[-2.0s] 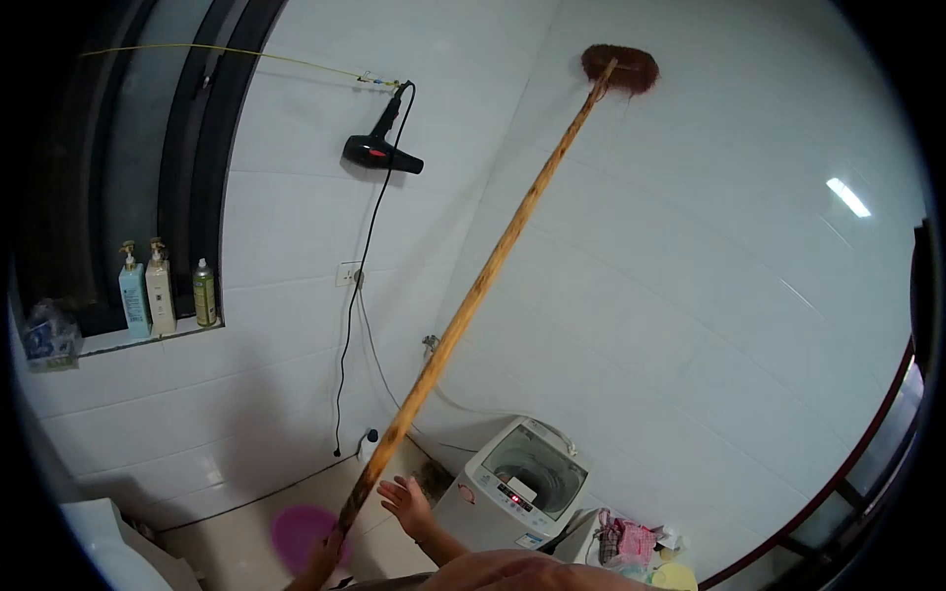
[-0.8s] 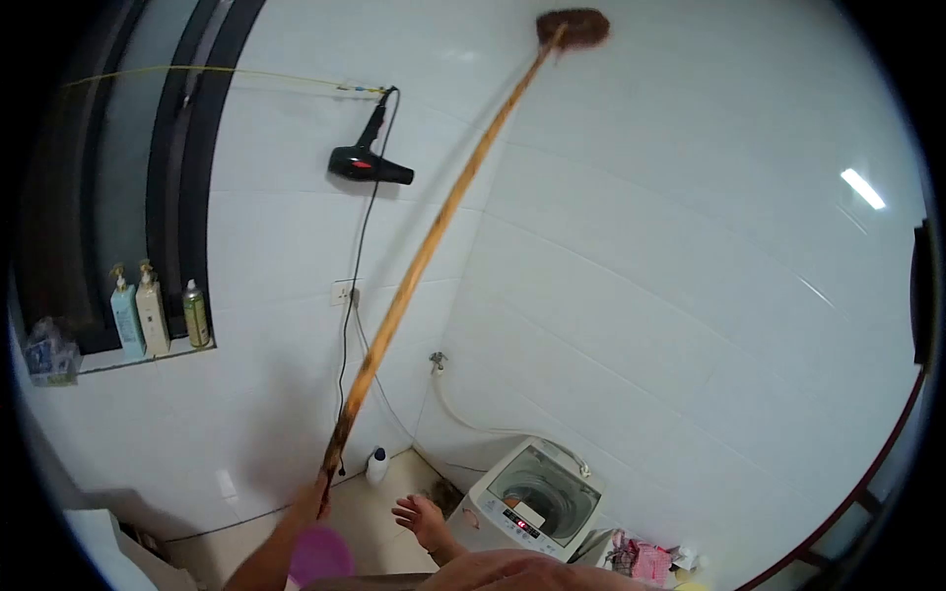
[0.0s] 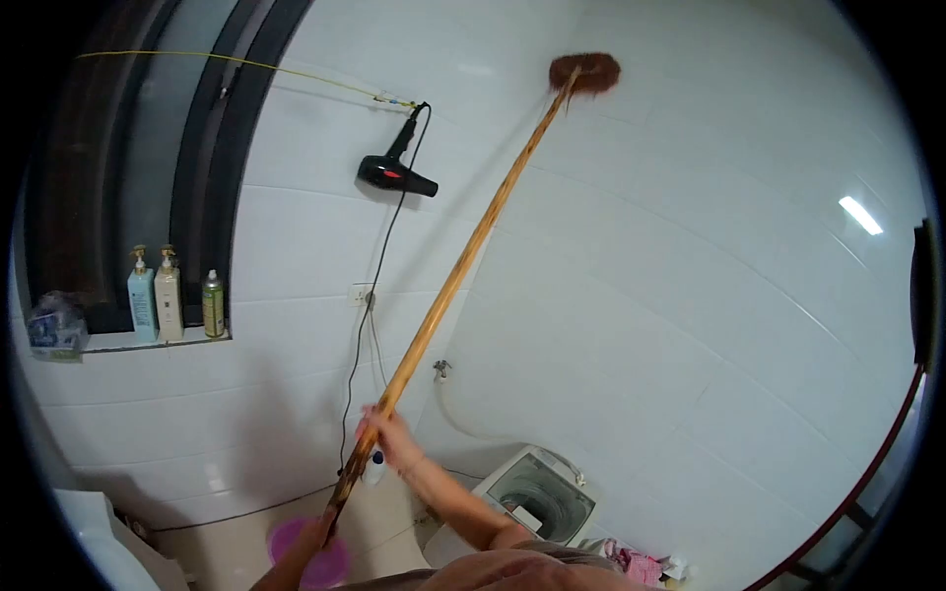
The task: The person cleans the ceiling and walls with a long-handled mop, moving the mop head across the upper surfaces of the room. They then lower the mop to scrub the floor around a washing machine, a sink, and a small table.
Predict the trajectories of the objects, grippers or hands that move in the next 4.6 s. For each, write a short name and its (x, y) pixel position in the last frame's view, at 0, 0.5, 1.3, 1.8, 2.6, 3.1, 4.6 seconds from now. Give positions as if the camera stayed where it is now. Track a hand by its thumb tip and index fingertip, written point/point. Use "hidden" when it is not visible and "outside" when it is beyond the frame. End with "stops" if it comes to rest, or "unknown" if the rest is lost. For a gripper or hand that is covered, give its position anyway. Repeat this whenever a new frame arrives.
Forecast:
long wooden-handled mop: (461, 267) (581, 115) (457, 403) (442, 425) (438, 415) (419, 537) outside
left hand: (337, 510)/(332, 533) (463, 288)/(460, 325) outside outside outside unknown
right hand: (369, 408)/(364, 408) (507, 184)/(506, 193) (384, 548)/(357, 519) (371, 553)/(368, 554) (379, 510)/(380, 512) outside outside

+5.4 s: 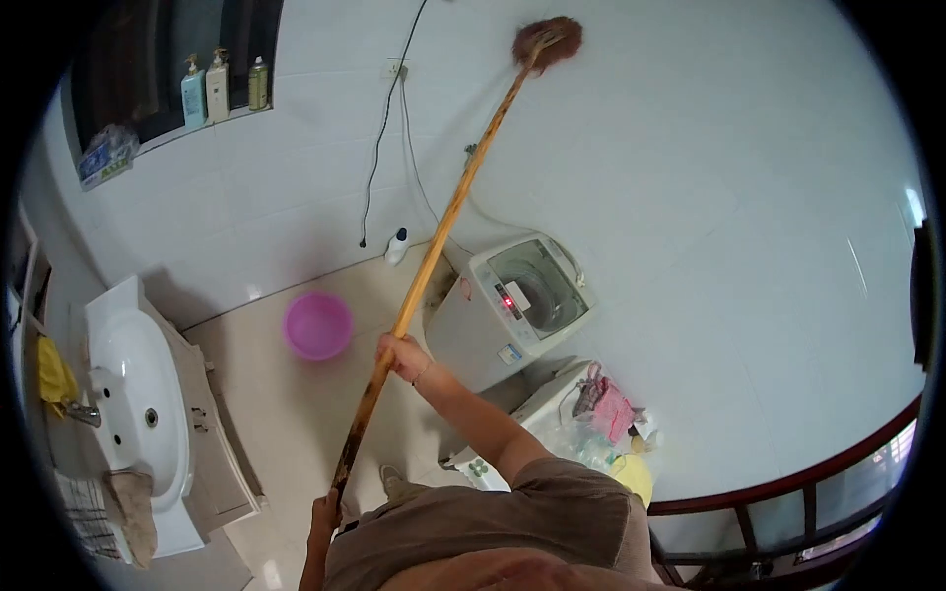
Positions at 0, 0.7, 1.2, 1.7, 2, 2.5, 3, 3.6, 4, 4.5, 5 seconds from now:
long wooden-handled mop: (440, 236) (440, 322) (545, 205) (517, 286) (531, 238) (628, 198) (518, 362) (466, 388) (474, 328) (447, 390) (492, 439)
left hand: (334, 484)/(336, 508) (309, 549)/(305, 567) (322, 468)/(316, 485) (294, 530)/(288, 544) (317, 494)/(310, 508) (366, 452)/(359, 462) (282, 558)/(275, 567) (297, 575)/(292, 587) (307, 559)/(307, 577) (297, 581)/outside outside
right hand: (381, 337)/(383, 339) (364, 435)/(369, 440) (428, 308)/(433, 323) (362, 451)/(368, 460) (397, 375)/(403, 383) (510, 307)/(515, 317) (369, 500)/(372, 500) (363, 487)/(368, 495) (369, 434)/(372, 439) (356, 489)/(359, 494) (369, 517)/(373, 522)

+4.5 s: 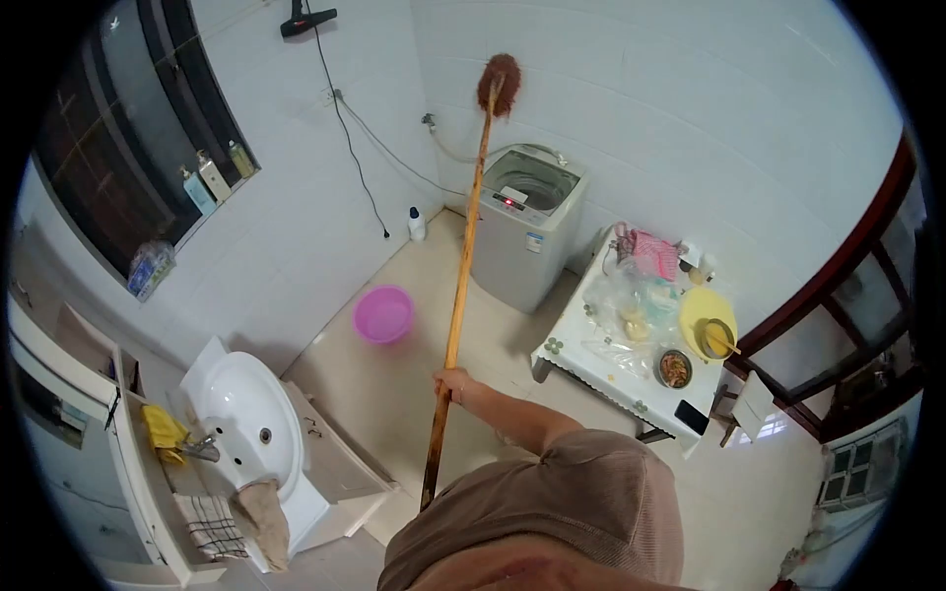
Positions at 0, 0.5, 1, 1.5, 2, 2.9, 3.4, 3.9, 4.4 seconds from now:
long wooden-handled mop: (467, 259) (507, 265) (522, 229) (502, 318) (521, 311) (497, 354) (487, 366) (477, 380) (472, 324)
left hand: (416, 500)/(421, 520) (414, 511)/(417, 528) (407, 500)/(405, 512) (396, 553)/(391, 566) (391, 542)/(384, 554) (349, 548)/(335, 555) (347, 560)/(331, 564) (350, 567)/(330, 569) (387, 561)/(373, 567)
right hand: (435, 376)/(439, 380) (450, 389)/(454, 391) (446, 365)/(453, 368) (434, 440)/(439, 444) (439, 432)/(446, 435) (417, 442)/(412, 437) (420, 447)/(410, 442) (425, 446)/(420, 442) (410, 453)/(405, 450)

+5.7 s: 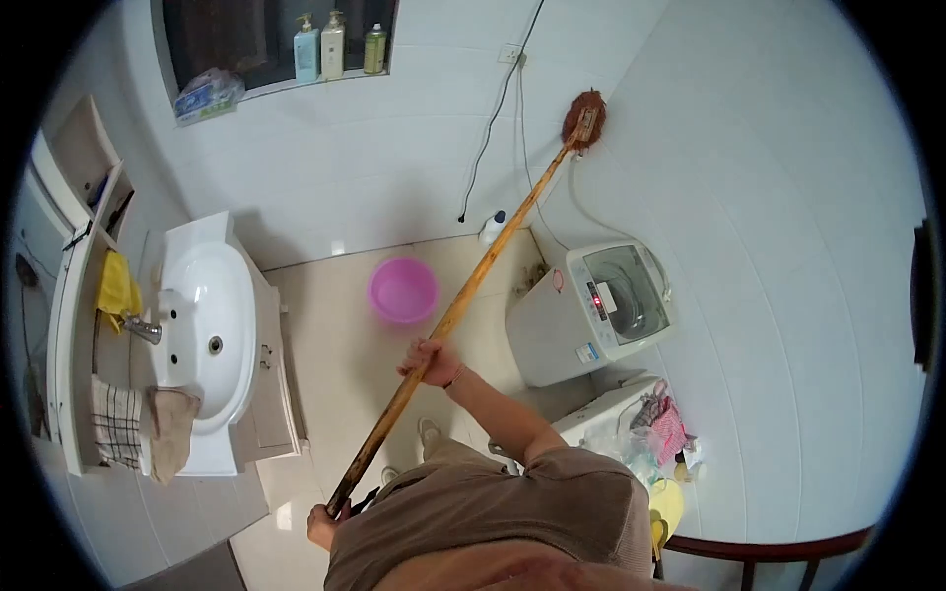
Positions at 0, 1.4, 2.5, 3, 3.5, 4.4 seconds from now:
long wooden-handled mop: (466, 295) (482, 320) (457, 382) (465, 373) (462, 387) (460, 346)
left hand: (345, 502)/(330, 512) (362, 528)/(356, 536) (334, 546)/(330, 565) (368, 509)/(367, 534) (359, 504)/(352, 529) (362, 522)/(360, 542)
right hand: (421, 343)/(427, 348) (421, 388)/(425, 393) (405, 434)/(408, 434) (440, 390)/(441, 393) (443, 395)/(446, 398) (423, 390)/(426, 392)

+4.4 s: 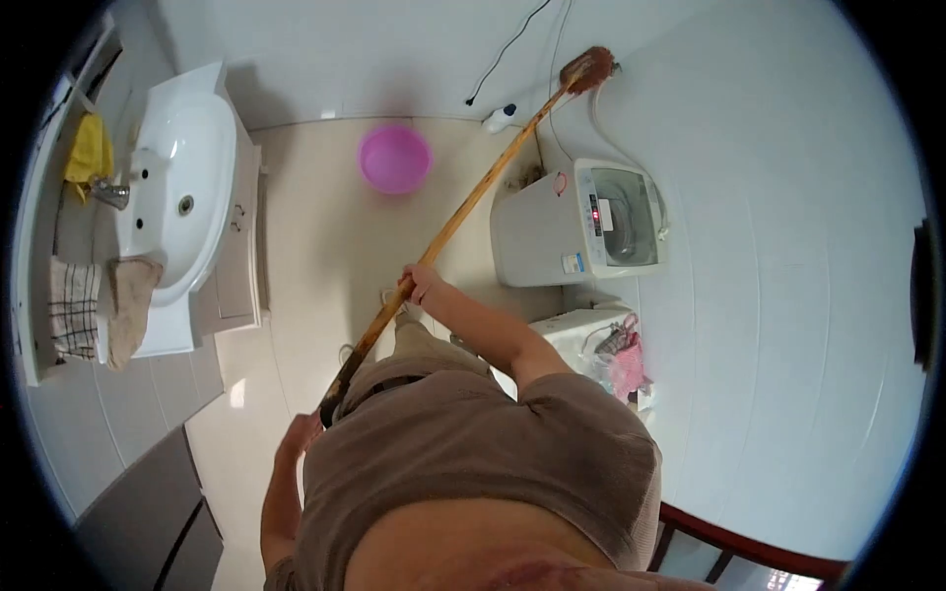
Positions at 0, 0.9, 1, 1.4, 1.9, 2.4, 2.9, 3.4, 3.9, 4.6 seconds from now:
long wooden-handled mop: (454, 223) (419, 198) (413, 204) (384, 253) (351, 272) (418, 187) (364, 206) (355, 225) (432, 189) (423, 190)
left hand: (320, 406)/(316, 428) (277, 399)/(259, 408) (273, 410)/(256, 419) (231, 474)/(220, 481) (232, 502)/(219, 515) (264, 395)/(245, 411) (236, 449)/(224, 466) (251, 490)/(239, 505) (282, 381)/(262, 393) (273, 394)/(254, 401)
right hand: (404, 264)/(407, 266) (390, 210)/(392, 219) (375, 227)/(378, 239) (289, 358)/(285, 361) (283, 361)/(285, 362) (365, 231)/(371, 233) (302, 285)/(307, 286) (297, 336)/(299, 330) (397, 214)/(405, 220) (383, 220)/(392, 223)

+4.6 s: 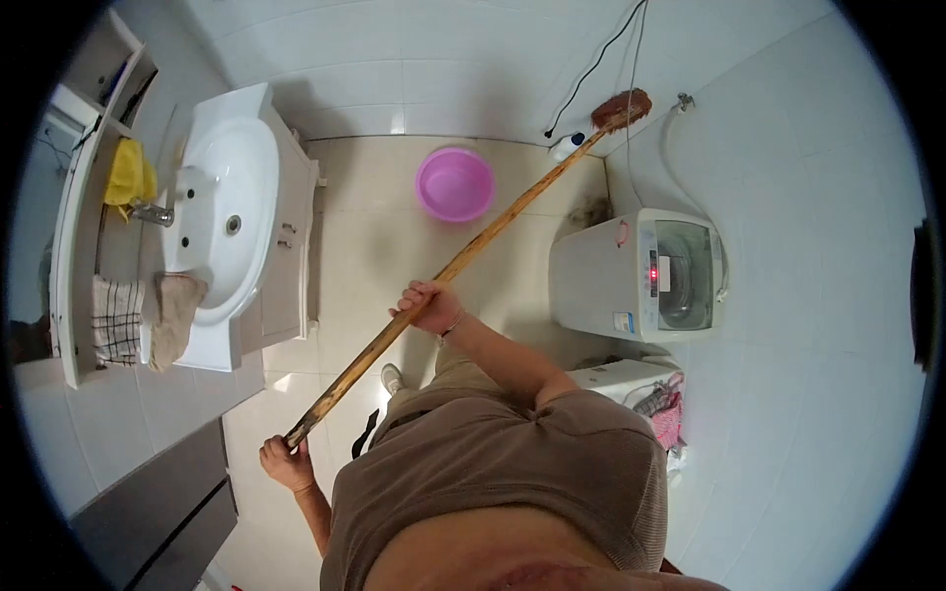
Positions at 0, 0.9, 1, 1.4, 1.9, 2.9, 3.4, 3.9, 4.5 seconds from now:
long wooden-handled mop: (466, 254) (324, 369) (320, 374) (320, 377) (336, 357) (372, 184) (401, 247) (429, 230) (342, 359)
left hand: (301, 432)/(282, 437) (289, 545)/(284, 557) (295, 550)/(291, 563) (312, 560)/(309, 573) (314, 551)/(314, 565) (324, 460)/(323, 463) (334, 496)/(329, 501) (340, 474)/(333, 479) (307, 535)/(299, 544)
right hand: (421, 284)/(429, 289) (305, 410)/(310, 412) (301, 417)/(306, 419) (303, 433)/(307, 434) (309, 448)/(309, 448) (301, 386)/(306, 389) (331, 413)/(335, 416) (344, 384)/(348, 387) (307, 438)/(311, 439)

